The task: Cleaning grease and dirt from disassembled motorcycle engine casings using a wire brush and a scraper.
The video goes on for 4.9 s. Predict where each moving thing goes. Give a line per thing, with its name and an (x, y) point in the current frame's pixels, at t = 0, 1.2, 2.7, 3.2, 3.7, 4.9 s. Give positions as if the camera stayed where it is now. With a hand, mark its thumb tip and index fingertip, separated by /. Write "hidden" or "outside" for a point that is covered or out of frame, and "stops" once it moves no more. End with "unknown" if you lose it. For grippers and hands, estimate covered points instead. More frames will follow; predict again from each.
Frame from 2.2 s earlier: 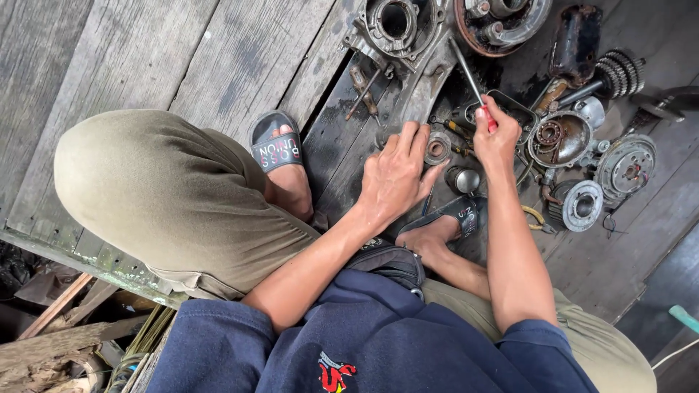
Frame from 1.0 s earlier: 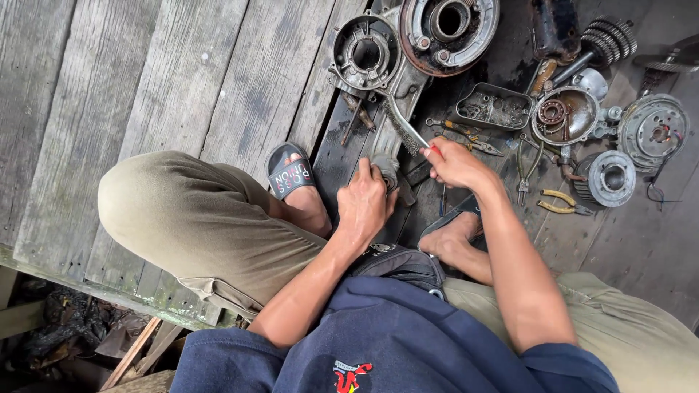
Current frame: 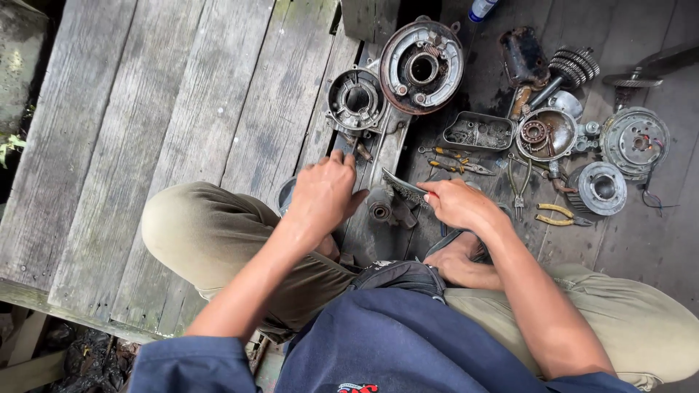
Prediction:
wire brush with red handle: (408, 187) (401, 189) (410, 196) (406, 201) (406, 197) (394, 196)
long metal engine casing with brake drum: (394, 120) (390, 124) (394, 134) stops
left hand: (359, 195)/(344, 167) (363, 208)/(361, 193) (369, 225)/(355, 207) (368, 225)/(352, 207) (368, 219)/(353, 203) (364, 220)/(350, 207)
right hand: (431, 196)/(420, 187) (420, 202)/(412, 194) (430, 208)/(422, 202) (425, 211)/(418, 205) (424, 211)/(416, 198) (418, 209)/(408, 200)

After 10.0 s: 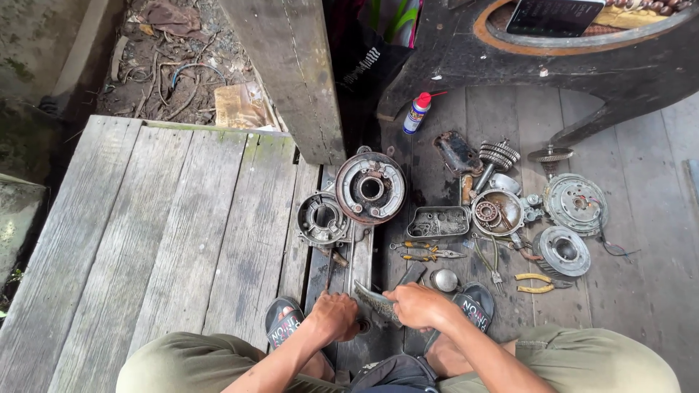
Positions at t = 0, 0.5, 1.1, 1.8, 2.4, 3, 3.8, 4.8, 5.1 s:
wire brush with red handle: (377, 298) (381, 296) (382, 299) (383, 305) (378, 300) (372, 299) (380, 292) (375, 277) (379, 280)
left hand: (356, 326)/(344, 314) (360, 327)/(346, 317) (363, 335)/(346, 322) (327, 283)/(313, 265) (265, 241)/(248, 232) (278, 237)/(263, 230) (278, 237)/(266, 223) stops
right hand: (405, 305)/(391, 299) (402, 300)/(396, 292) (404, 304)/(398, 299) (405, 305)/(396, 300) (410, 309)/(390, 300) (403, 302)/(383, 297) (406, 295)/(390, 288) (402, 288)/(388, 277) (409, 289)/(389, 278)

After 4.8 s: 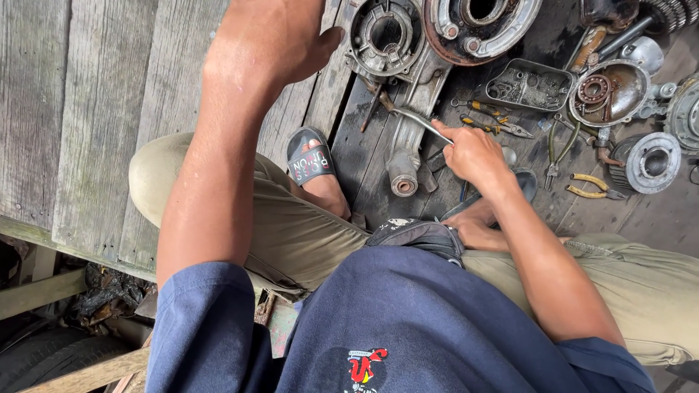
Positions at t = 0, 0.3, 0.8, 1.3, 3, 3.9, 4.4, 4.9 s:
wire brush with red handle: (426, 124) (429, 130) (432, 138) (443, 151) (436, 160) (439, 164) (440, 166) (497, 174)
left hand: (329, 32)/(312, 5) (329, 34)/(313, 5) (335, 30)/(319, 8) (339, 32)/(323, 17) unknown
right hand: (456, 147)/(440, 129) (463, 151)/(442, 131) (452, 158)/(441, 134) (464, 175)/(451, 152) (452, 182)/(447, 170) (454, 186)/(451, 174) (458, 185)/(448, 170) (537, 223)/(515, 175)

